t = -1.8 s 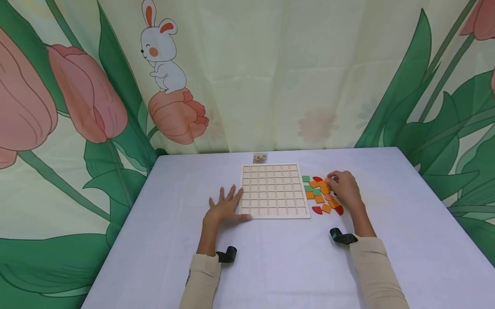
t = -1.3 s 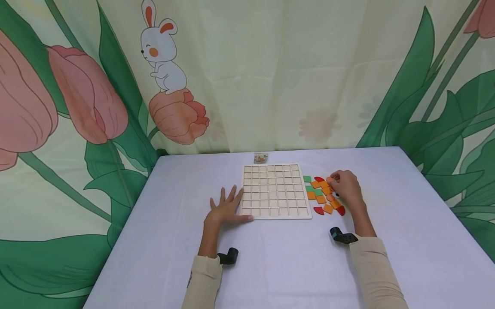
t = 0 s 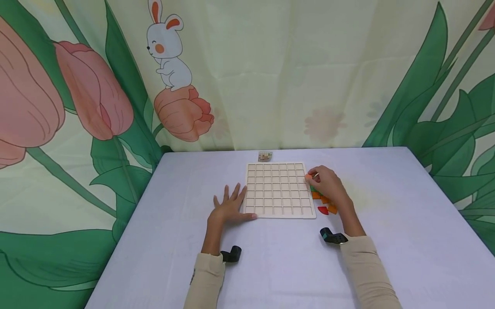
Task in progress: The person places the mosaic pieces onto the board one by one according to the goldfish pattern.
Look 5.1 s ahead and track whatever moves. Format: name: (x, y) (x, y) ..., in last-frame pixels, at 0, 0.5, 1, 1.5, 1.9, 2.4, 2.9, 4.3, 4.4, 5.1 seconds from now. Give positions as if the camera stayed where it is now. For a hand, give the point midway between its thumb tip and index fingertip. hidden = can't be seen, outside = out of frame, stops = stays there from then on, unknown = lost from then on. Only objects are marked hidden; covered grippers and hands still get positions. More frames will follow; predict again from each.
round peach mosaic piece: (308, 178) (280, 183) (264, 186) (255, 183) (253, 180) stops
right hand: (311, 178) (281, 183) (266, 186) (258, 182) (256, 180) (255, 180) (253, 180) (263, 181) (266, 181) (314, 172)

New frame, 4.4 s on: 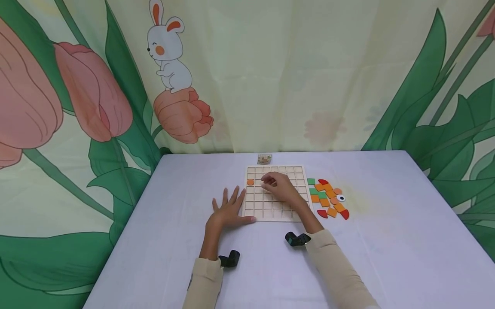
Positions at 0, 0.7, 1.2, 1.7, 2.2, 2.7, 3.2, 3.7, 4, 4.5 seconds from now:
round peach mosaic piece: (337, 191) (337, 191) (337, 191) (338, 192) (338, 190) (339, 189) (338, 185) (326, 183) (315, 185) (292, 187)
right hand: (265, 183) (313, 175) (337, 185) (340, 190) (340, 188) (343, 189) (342, 186) (330, 183) (317, 185) (295, 187)

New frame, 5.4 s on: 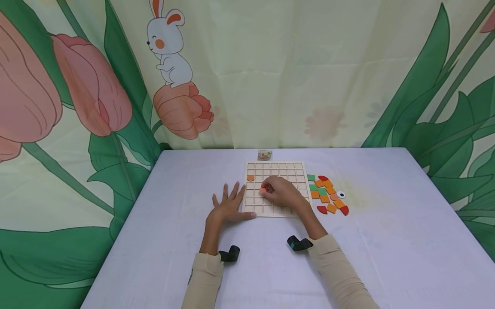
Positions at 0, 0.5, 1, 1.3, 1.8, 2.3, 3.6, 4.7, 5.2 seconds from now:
round peach mosaic piece: (263, 191) (253, 193) stops
right hand: (264, 192) (255, 193) (252, 193) (252, 192) (252, 192) (253, 193) (264, 191) (313, 186) (331, 192)

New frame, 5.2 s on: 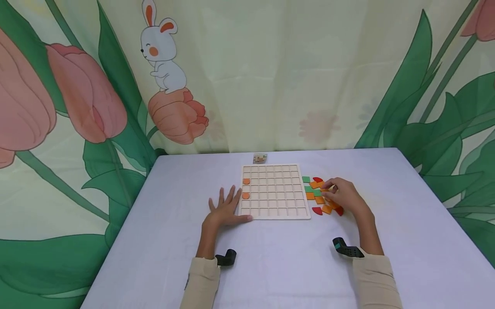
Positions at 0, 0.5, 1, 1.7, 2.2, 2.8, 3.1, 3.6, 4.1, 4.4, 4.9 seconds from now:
round peach mosaic piece: (328, 198) (328, 198) (330, 198) (330, 198) (330, 197) (311, 195) (299, 197) (281, 198) (266, 202) (260, 203) (255, 203)
right hand: (325, 193) (329, 196) (332, 196) (333, 199) (332, 199) (314, 195) (301, 198) (281, 199) (266, 203) (261, 204) (256, 204)

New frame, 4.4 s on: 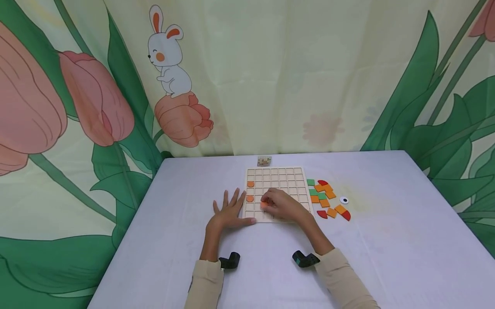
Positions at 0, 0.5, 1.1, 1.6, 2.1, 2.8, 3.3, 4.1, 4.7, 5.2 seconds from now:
right hand: (265, 206) (260, 206) (259, 207) (260, 207) (260, 207) (282, 195) (319, 181) (326, 183) stops

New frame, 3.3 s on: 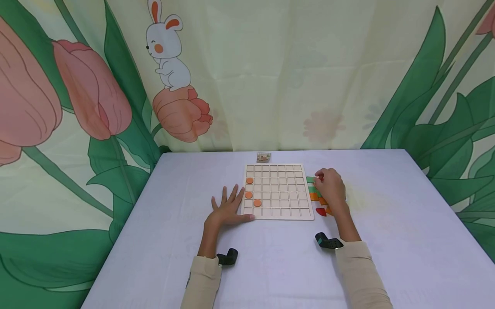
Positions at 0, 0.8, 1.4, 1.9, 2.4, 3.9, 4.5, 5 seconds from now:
red quarter-circle mosaic piece: (321, 178) (322, 178) (321, 177) (320, 177) (314, 173) (273, 182) (270, 181) (266, 181)
right hand: (319, 178) (326, 181) (326, 178) (323, 179) (317, 175) (275, 182) (272, 181) (268, 181)

